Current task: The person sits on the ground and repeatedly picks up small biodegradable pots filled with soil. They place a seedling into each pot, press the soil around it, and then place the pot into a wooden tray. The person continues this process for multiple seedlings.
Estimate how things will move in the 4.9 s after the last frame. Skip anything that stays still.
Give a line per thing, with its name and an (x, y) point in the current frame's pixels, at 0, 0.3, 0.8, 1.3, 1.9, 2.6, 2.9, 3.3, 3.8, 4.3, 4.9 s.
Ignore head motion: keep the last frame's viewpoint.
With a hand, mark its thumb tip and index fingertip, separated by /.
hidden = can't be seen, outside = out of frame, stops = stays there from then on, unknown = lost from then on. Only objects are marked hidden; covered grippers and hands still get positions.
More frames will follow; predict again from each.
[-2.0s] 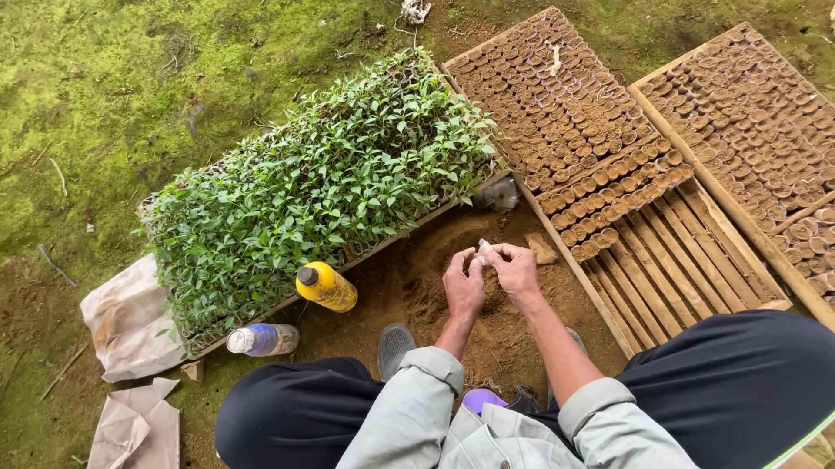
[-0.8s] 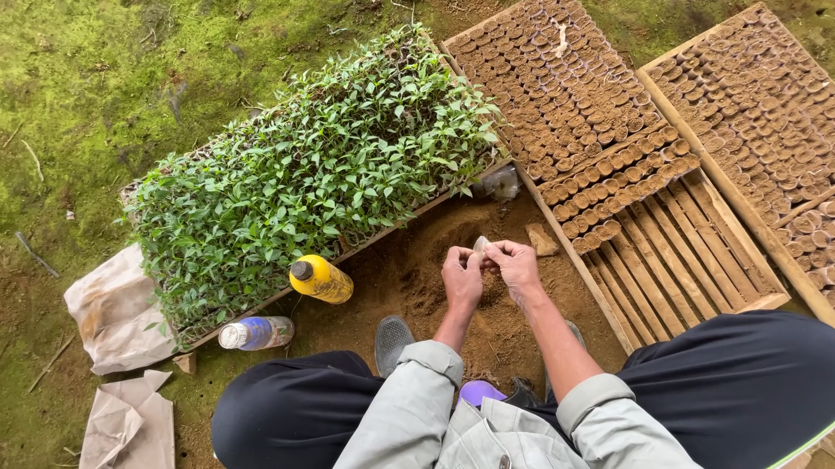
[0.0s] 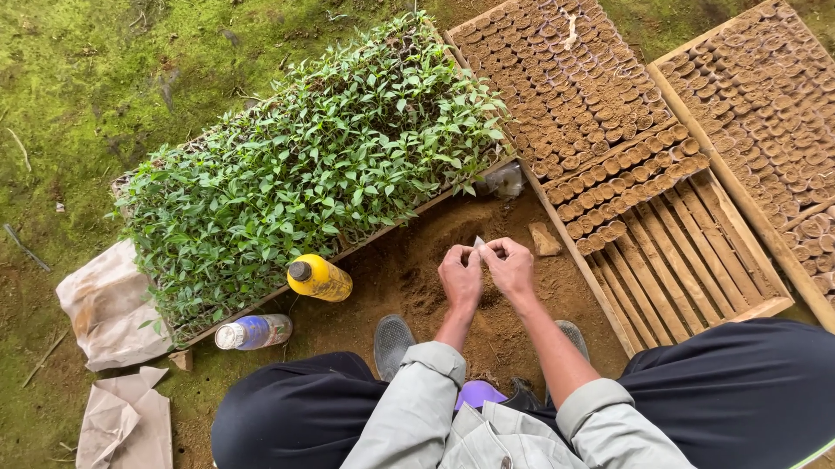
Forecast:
small clear plastic seedling pot bag: (478, 246) (475, 248) (458, 238) (451, 233) (455, 239) (454, 244) stops
left hand: (478, 254)/(478, 255) (473, 252)/(473, 252) (456, 242)/(454, 243) (449, 242)/(449, 242) (453, 245)/(455, 246) (457, 249)/(459, 249) (457, 249)/(460, 248) (459, 246)/(461, 244) (448, 251)/(458, 253) (444, 243)/(445, 238) (443, 242)/(442, 237)
right hand: (480, 249)/(482, 251) (482, 254)/(479, 253) (481, 232)/(490, 217) (479, 253)/(477, 248) (459, 236)/(456, 229) (465, 239)/(461, 230) (467, 240)/(460, 233) (461, 245)/(467, 243) (462, 243)/(461, 233) (473, 252)/(468, 245) (460, 253)/(456, 254)

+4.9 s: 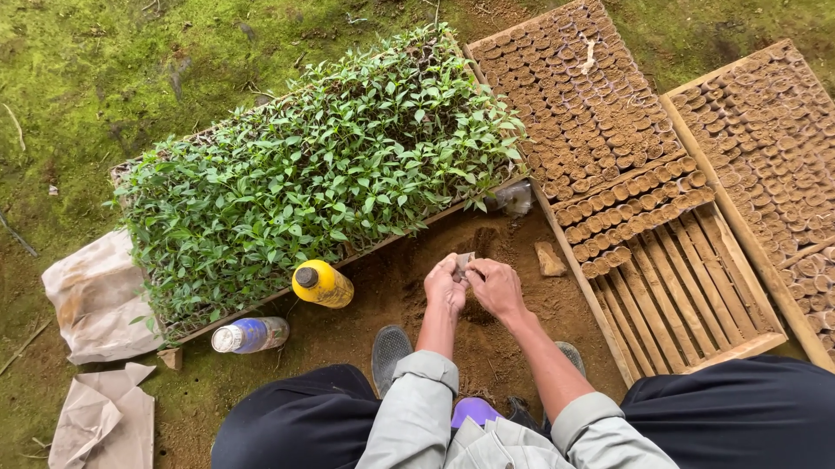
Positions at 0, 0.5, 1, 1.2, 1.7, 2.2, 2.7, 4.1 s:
small clear plastic seedling pot bag: (465, 264) (458, 264) (456, 260) (456, 259) (459, 256) (460, 257) (461, 258) (458, 246)
left hand: (450, 259)/(449, 254) (447, 258)/(450, 253) (442, 254)/(445, 246) (442, 252)/(445, 244) (443, 251)/(445, 243) (444, 250)/(446, 241) (447, 251)/(449, 243) (441, 241)/(448, 237)
right hand: (469, 272)/(465, 273) (492, 260)/(498, 252) (484, 290)/(484, 286) (479, 275)/(482, 266) (469, 248)/(465, 242) (470, 251)/(464, 244) (475, 263)/(460, 249) (482, 260)/(484, 251)

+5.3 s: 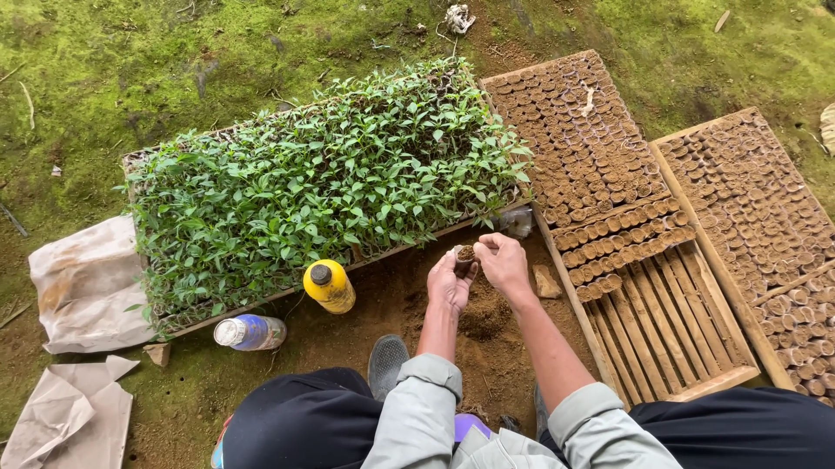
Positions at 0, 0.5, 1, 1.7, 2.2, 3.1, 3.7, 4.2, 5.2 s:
small clear plastic seedling pot bag: (465, 258) (459, 259) (458, 255) (465, 253) (466, 257) (470, 259) (470, 260) (468, 265) (485, 267)
left hand: (448, 251)/(456, 249) (443, 252)/(453, 249) (444, 248)/(452, 246) (451, 246)/(456, 241) (451, 246)/(458, 243) (456, 248)/(461, 241) (454, 248)/(462, 244) (451, 247)/(462, 242) (462, 254)/(488, 259)
right hand: (476, 249)/(480, 242) (481, 260)/(489, 254) (477, 294)/(475, 296) (474, 247)/(472, 239) (472, 249)/(466, 243) (469, 250)/(474, 250) (466, 250)/(476, 249) (462, 257)/(473, 252) (487, 266)/(489, 261)

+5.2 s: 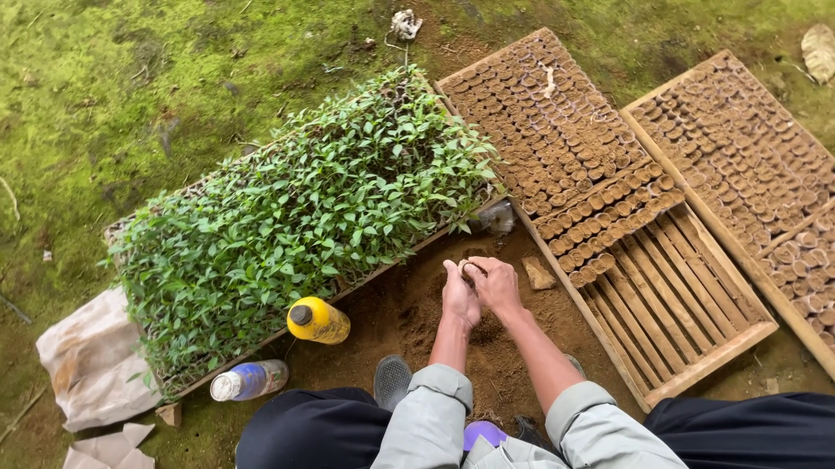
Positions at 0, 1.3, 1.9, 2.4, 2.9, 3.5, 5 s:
small clear plastic seedling pot bag: (467, 271) (626, 241) (611, 254) stops
small clear plastic seedling pot bag: hidden hidden hidden hidden hidden (477, 247) (474, 289)
left hand: (442, 262)/(469, 261) (571, 249)/(563, 261) (546, 264)/(540, 274) (504, 279)/(504, 282) (477, 278)/(484, 288) (459, 286)/(461, 289) (468, 291)/(468, 292)
right hand: (469, 269)/(471, 263) (628, 237)/(629, 233) (626, 239)/(633, 237) (528, 237)/(527, 238) (491, 214)/(493, 216) (486, 252)/(484, 252) (473, 292)/(474, 298)

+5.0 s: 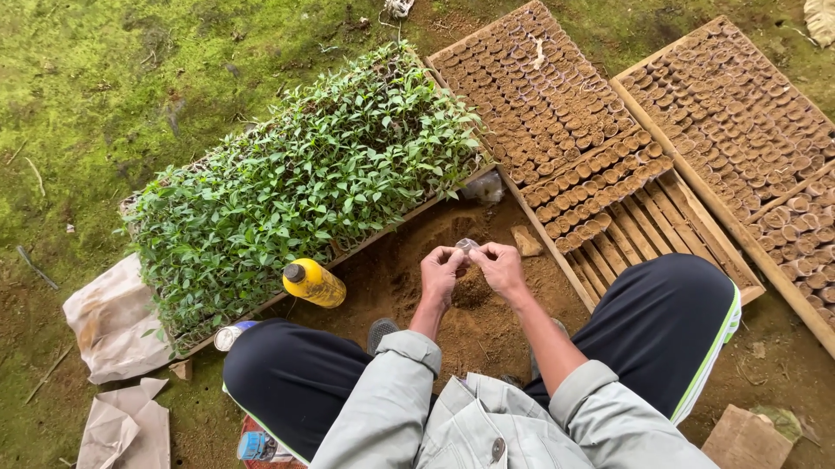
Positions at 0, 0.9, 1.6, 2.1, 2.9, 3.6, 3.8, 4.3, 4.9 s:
small clear plastic seedling pot bag: (466, 248) (460, 254) (462, 247) (462, 251) (468, 244) (463, 250) (464, 251) (448, 252) (439, 247)
left hand: (461, 250)/(461, 251) (445, 253)/(443, 250) (461, 256)/(454, 244) (459, 257)/(460, 260) (469, 257)/(465, 250) (464, 252)/(466, 253) (464, 256)/(465, 260) (445, 257)/(444, 258) (437, 254)/(435, 254)

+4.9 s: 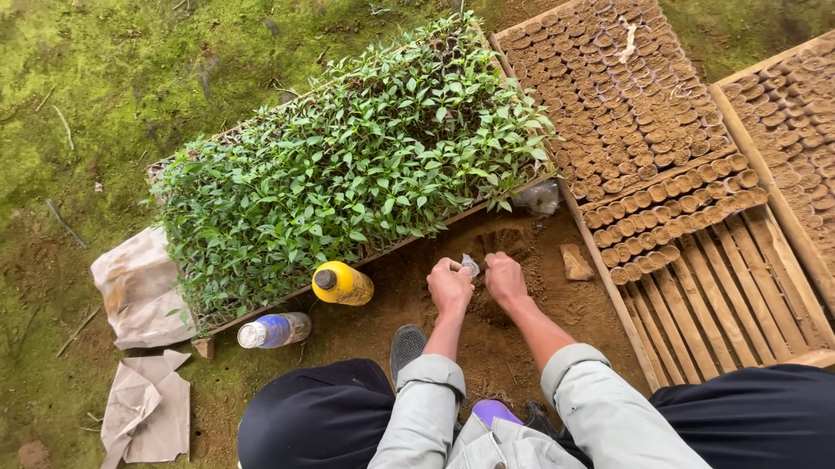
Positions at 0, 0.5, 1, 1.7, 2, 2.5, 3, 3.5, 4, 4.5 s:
left hand: (466, 273)/(464, 273) (467, 276)/(470, 279) (474, 278)/(476, 280) (475, 280)/(480, 280) (475, 279)/(480, 278) (463, 261)/(470, 267) (466, 258)/(470, 252) stops

